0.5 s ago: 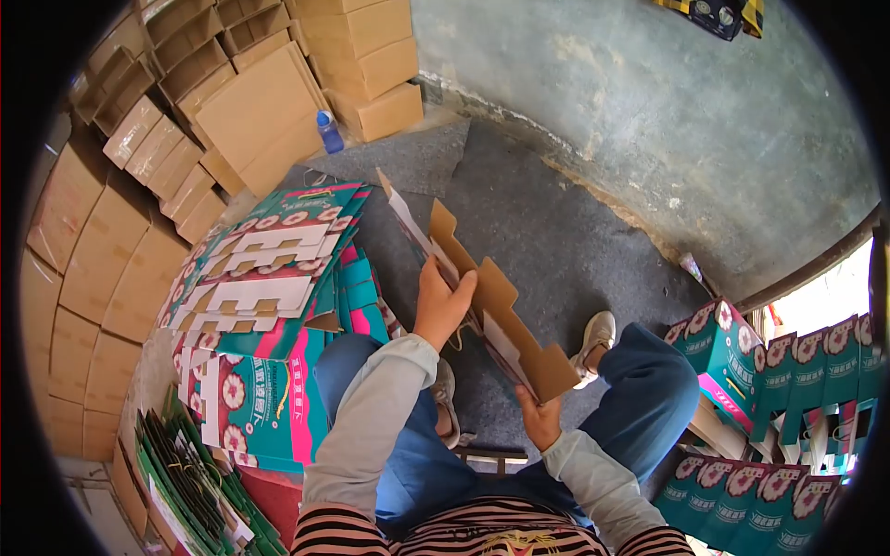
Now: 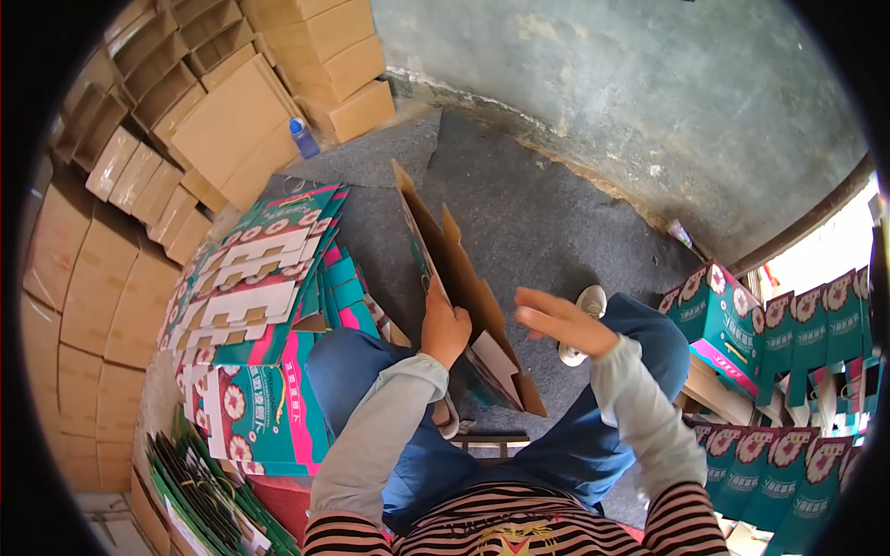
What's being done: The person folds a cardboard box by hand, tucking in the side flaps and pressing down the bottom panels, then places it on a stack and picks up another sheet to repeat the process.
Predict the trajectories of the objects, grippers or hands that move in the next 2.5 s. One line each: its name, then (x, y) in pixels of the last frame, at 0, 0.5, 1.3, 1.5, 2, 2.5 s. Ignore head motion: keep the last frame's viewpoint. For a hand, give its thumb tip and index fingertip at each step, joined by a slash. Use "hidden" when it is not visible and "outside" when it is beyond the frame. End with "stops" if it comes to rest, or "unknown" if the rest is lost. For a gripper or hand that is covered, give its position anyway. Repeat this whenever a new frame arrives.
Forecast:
teal printed cardboard box: (463, 289) (488, 294) (515, 306) (520, 308) (537, 322) (501, 271)
left hand: (455, 308)/(441, 270) (477, 309)/(458, 264) (496, 287)/(492, 265) (386, 229)/(396, 224) (455, 280)/(446, 269) (443, 290)/(385, 264)
right hand: (528, 306)/(520, 295) (499, 279)/(501, 283) (528, 252)/(531, 249) (544, 216)/(534, 209) (561, 296)/(550, 286) (540, 252)/(550, 251)

